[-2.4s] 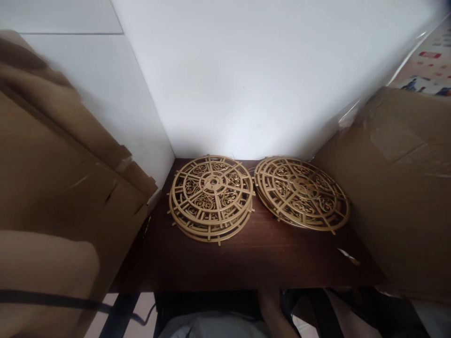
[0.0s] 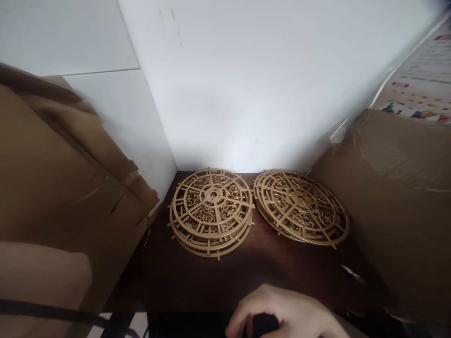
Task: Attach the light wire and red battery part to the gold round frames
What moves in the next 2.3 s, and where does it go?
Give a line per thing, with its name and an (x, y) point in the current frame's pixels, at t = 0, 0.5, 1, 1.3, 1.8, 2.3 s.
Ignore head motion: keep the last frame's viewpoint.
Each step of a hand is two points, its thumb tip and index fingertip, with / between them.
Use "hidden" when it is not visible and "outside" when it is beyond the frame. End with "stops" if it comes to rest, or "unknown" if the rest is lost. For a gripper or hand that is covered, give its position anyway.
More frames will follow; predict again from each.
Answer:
red cylindrical battery part: hidden hidden (192, 199) (200, 208) (212, 222) (209, 208)
thin light wire: hidden hidden (223, 184) (234, 178) (235, 185) (222, 189)
right hand: outside (215, 191)/(212, 183) (223, 183)/(223, 184) (236, 180)/(236, 180) (237, 182)/(236, 183) (224, 190)/(224, 193)

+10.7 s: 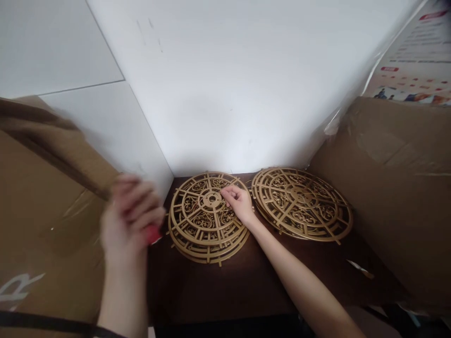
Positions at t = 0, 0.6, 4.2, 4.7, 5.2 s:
red cylindrical battery part: hidden (207, 215) hidden hidden (158, 204)

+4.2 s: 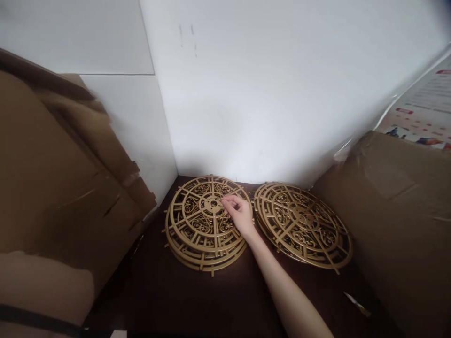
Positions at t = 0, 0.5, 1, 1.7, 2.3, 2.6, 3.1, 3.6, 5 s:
right hand: (222, 201)/(221, 202) (222, 201)/(221, 204) (231, 196)/(229, 196) (227, 198)/(226, 201) stops

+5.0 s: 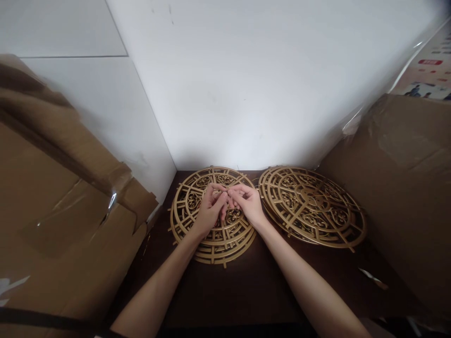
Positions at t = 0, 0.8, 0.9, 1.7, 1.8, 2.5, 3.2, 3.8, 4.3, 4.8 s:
red cylindrical battery part: hidden (199, 203) (199, 202) (204, 204) (204, 204) (206, 207) (208, 210) (204, 205) (198, 202) (200, 203)
thin light wire: hidden (230, 190) (223, 197) hidden hidden hidden hidden (241, 200) (230, 188) (236, 176)
left hand: (227, 193)/(225, 192) (202, 182)/(200, 193) (202, 181)/(200, 192) (198, 181)/(196, 189) (199, 181)/(196, 189) (204, 183)/(199, 188) stops
right hand: (229, 191)/(229, 194) (231, 192)/(227, 189) (223, 199)/(220, 197) (210, 220)/(213, 226) (211, 220)/(213, 226) (212, 222)/(219, 229) (214, 224)/(218, 229) (249, 184)/(237, 183) (225, 194)/(226, 184) (219, 203)/(215, 192)

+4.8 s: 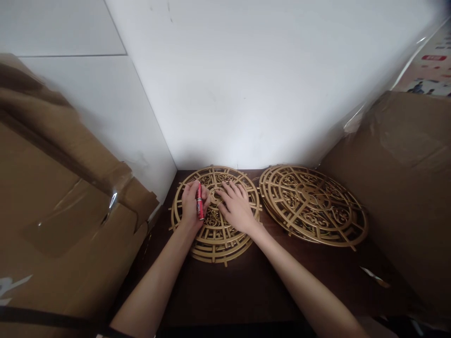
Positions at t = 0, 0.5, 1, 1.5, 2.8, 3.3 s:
red cylindrical battery part: (200, 202) (202, 203) (209, 206) (215, 214) (214, 212) (212, 219)
thin light wire: (236, 176) (231, 174) (222, 167) (234, 169) (222, 190) hidden
left hand: (203, 180)/(198, 188) (206, 182)/(202, 188) (211, 183)/(207, 181) (224, 189)/(224, 185) (222, 189)/(226, 187) (227, 193)/(231, 193)
right hand: (219, 202)/(215, 191) (225, 195)/(214, 182) (224, 194)/(219, 178) (232, 180)/(230, 178) (228, 193)/(225, 195) (229, 212)/(224, 220)

